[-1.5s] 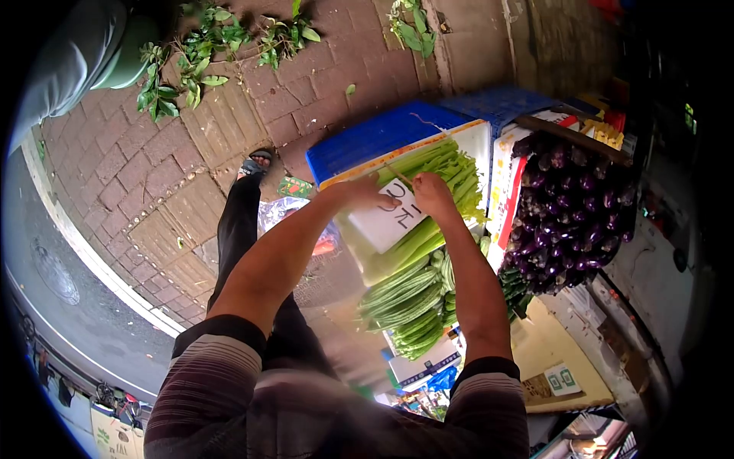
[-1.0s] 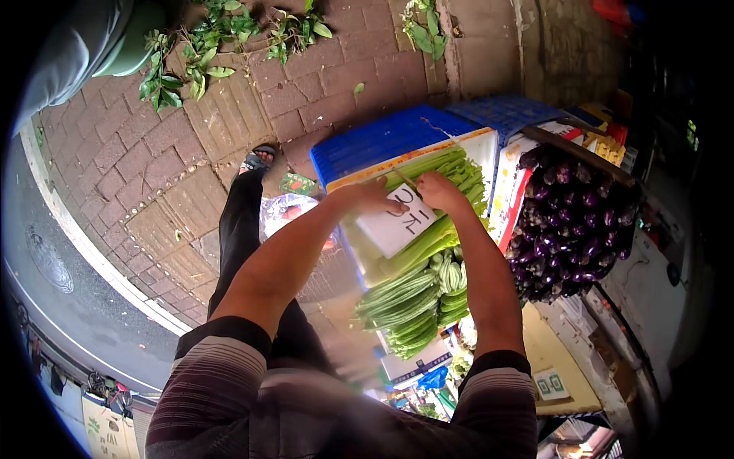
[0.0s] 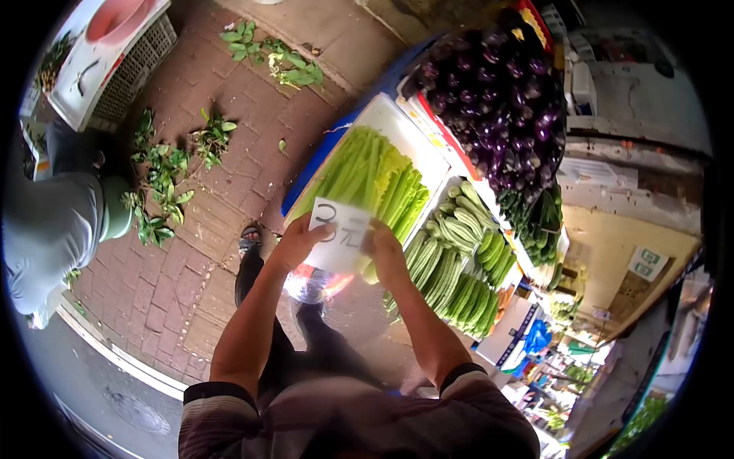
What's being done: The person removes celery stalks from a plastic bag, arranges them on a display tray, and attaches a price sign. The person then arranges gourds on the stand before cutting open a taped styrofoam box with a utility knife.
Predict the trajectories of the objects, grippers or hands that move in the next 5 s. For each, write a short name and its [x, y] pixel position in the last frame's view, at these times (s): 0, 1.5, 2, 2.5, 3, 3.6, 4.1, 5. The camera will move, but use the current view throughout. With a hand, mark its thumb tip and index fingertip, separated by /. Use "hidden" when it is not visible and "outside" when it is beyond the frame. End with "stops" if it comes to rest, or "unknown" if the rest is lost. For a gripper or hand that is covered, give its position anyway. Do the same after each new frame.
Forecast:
long ridged green gourd: hidden hidden hidden hidden hidden [451, 292] [442, 279] [418, 257]
left hand: [334, 227]/[338, 219] [241, 232]/[235, 236] [323, 320]/[311, 327] [422, 363]/[410, 354] [422, 345]/[409, 343] [446, 310]/[438, 299] [439, 299]/[430, 284] [410, 270]/[398, 263]
right hand: [372, 232]/[371, 220] [429, 210]/[439, 201] [402, 362]/[402, 357] [364, 423]/[360, 423] [415, 407]/[409, 404] [441, 345]/[440, 339] [440, 300]/[446, 297] [421, 278]/[425, 272]

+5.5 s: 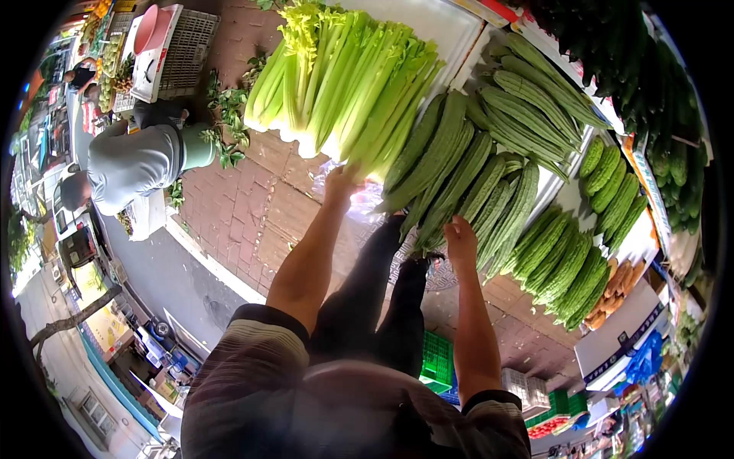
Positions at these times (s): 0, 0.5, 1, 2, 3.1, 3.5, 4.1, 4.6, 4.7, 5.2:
green celery bunch: [384, 115] [378, 114] [354, 95] [355, 96] [340, 88] stops
celery bunch with yellow leaves: [298, 69] [298, 69] [298, 69] [298, 69] [296, 79] [309, 86] stops
green celery bunch: [404, 124] [404, 124] [404, 124] [397, 124] [380, 117] stops
long ridged green gourd: [434, 158] [434, 158] [434, 158] [434, 158] [434, 158] [434, 158] [434, 158] [431, 153] [430, 152] [408, 140]
dark green ridged gourd: [415, 142] [415, 142] [415, 142] [415, 142] [415, 142] [415, 142] [415, 142] [415, 142] [421, 141] [398, 138]
left hand: [357, 161]/[358, 167] [340, 157]/[344, 153] [328, 153]/[335, 149] [327, 149]/[327, 147] [295, 122]/[276, 113] [296, 129]/[263, 120] [354, 160]/[360, 168] [355, 152]/[362, 157] stops
right hand: [447, 226]/[456, 218] [438, 223]/[444, 215] [389, 166]/[401, 156] [394, 117]/[407, 117] [375, 113]/[383, 114] [379, 113]/[390, 115] [373, 122]/[385, 117] [428, 146]/[459, 140] [419, 144]/[458, 135] [407, 132]/[443, 119]

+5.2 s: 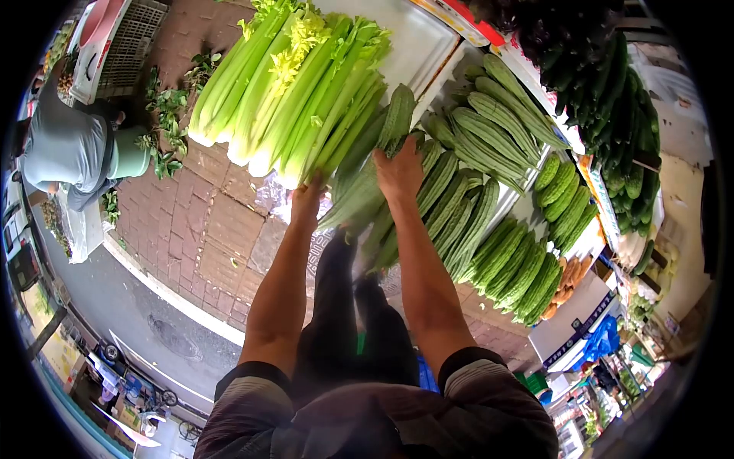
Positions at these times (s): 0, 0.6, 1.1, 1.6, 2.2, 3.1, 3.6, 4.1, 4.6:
dark green ridged gourd: [359, 155] [363, 146] [363, 146] [363, 146] [363, 146] [380, 129] [378, 139] stops
thick ridged green gourd: hidden [437, 185] [437, 185] [454, 213] [465, 220] [457, 72] [476, 91] [476, 91] [462, 76]
slender curved green gourd: hidden hidden hidden hidden hidden [437, 238] [437, 238] [454, 207] [451, 230]
left hand: [319, 172]/[322, 177] [318, 172]/[317, 173] [314, 189]/[309, 190] [430, 246]/[418, 230] [447, 246]/[429, 233] [373, 160]/[354, 148] [384, 199]/[378, 190] [402, 228]/[399, 221] [406, 101]/[394, 86]
right hand: [378, 153]/[415, 140] [394, 161]/[415, 146] [464, 251]/[473, 249] [435, 243]/[448, 242] [445, 254]/[446, 254] [438, 97]/[453, 91] [434, 243]/[439, 238] [421, 236]/[440, 233] [439, 253]/[439, 243]

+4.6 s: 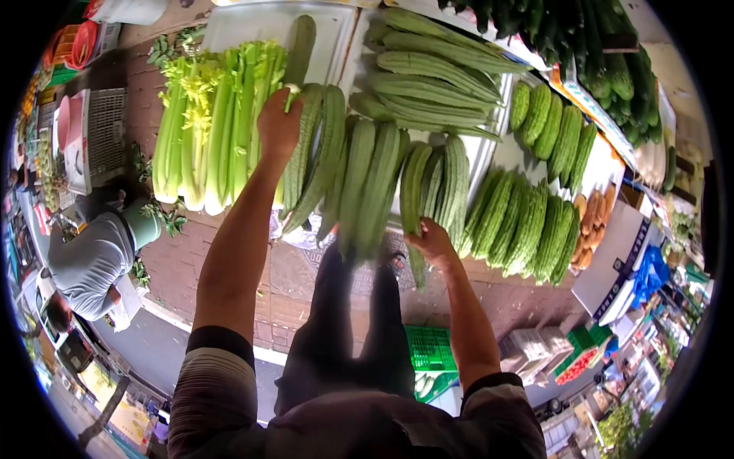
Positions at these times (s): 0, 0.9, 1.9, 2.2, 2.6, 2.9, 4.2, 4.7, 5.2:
thick ridged green gourd: [299, 54] [324, 75] [433, 204] [428, 205] [430, 205] [432, 205] hidden hidden hidden
left hand: [300, 99]/[287, 90] [287, 108]/[290, 109] [407, 235]/[401, 229] [407, 233]/[407, 240] [408, 238]/[393, 237] [455, 207]/[438, 188] [420, 243]/[412, 231] [396, 338]/[377, 331] [482, 342]/[465, 341]
right hand: [408, 235]/[410, 224] [448, 216]/[466, 208] [455, 206]/[472, 200] [450, 195]/[469, 193] [450, 228]/[462, 220] [455, 259]/[458, 260] [422, 341]/[421, 342] [443, 371]/[451, 365] [469, 394]/[465, 390]

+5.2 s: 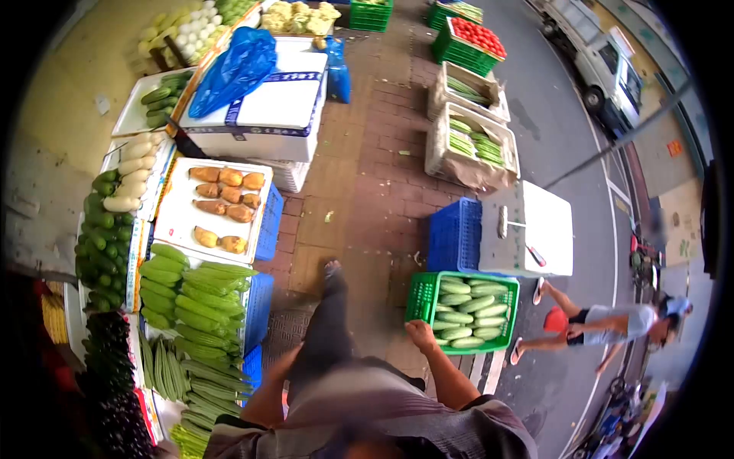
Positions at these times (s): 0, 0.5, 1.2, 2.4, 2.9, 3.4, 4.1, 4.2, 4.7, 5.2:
large blue plastic bag: [235, 71] [235, 71] [239, 64] [313, 14] [386, 27] [441, 87] [490, 131] [494, 134] [493, 168] [543, 209]
left hand: [304, 345]/[312, 356] [284, 199]/[284, 206] [263, 50]/[250, 53] [306, 55]/[304, 64] [304, 40]/[303, 48] [306, 38]/[303, 40] [318, 50]/[313, 54] [317, 51]/[312, 55] [319, 50]/[311, 55] [340, 59]/[327, 58]
right hand: [405, 327]/[407, 325] [429, 230]/[428, 233] [422, 97]/[423, 102] outside [398, 8]/[401, 10] [461, 69]/[467, 76] [512, 120]/[511, 123] [513, 119]/[517, 125] [517, 158]/[520, 161] [591, 197]/[593, 199]

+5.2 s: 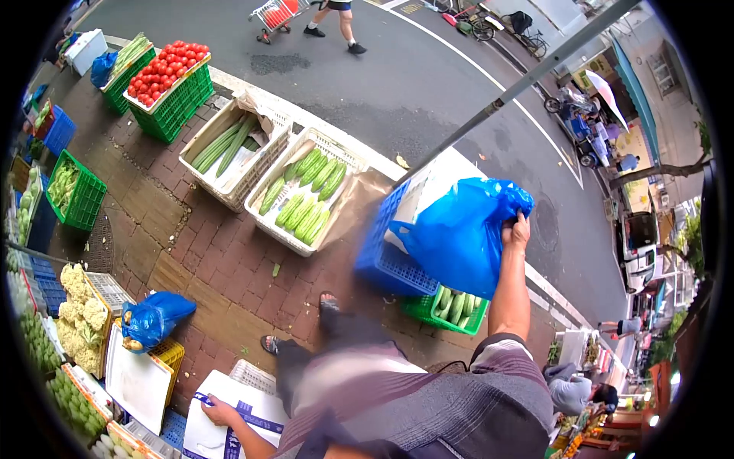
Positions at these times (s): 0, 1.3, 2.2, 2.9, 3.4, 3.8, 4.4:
large blue plastic bag: [468, 233] [372, 195] [372, 195] hidden hidden hidden hidden
red and black utility knife: hidden [488, 242] [279, 287] [178, 409] [147, 408] [161, 419] [160, 436]
styrofoam box with blue tape: [235, 422] [235, 422] [235, 422] [235, 422] [235, 422] [235, 422] [269, 422]
left hand: [208, 396]/[202, 403] [379, 236]/[368, 233] [283, 299]/[262, 283] [179, 417]/[184, 414] [182, 434]/[186, 428] outside/[209, 456] outside
right hand: [520, 208]/[520, 201] [483, 245]/[494, 240] [278, 275]/[272, 284] [190, 412]/[183, 405] [142, 405]/[150, 405] [164, 419]/[166, 419] [158, 434]/[162, 434]

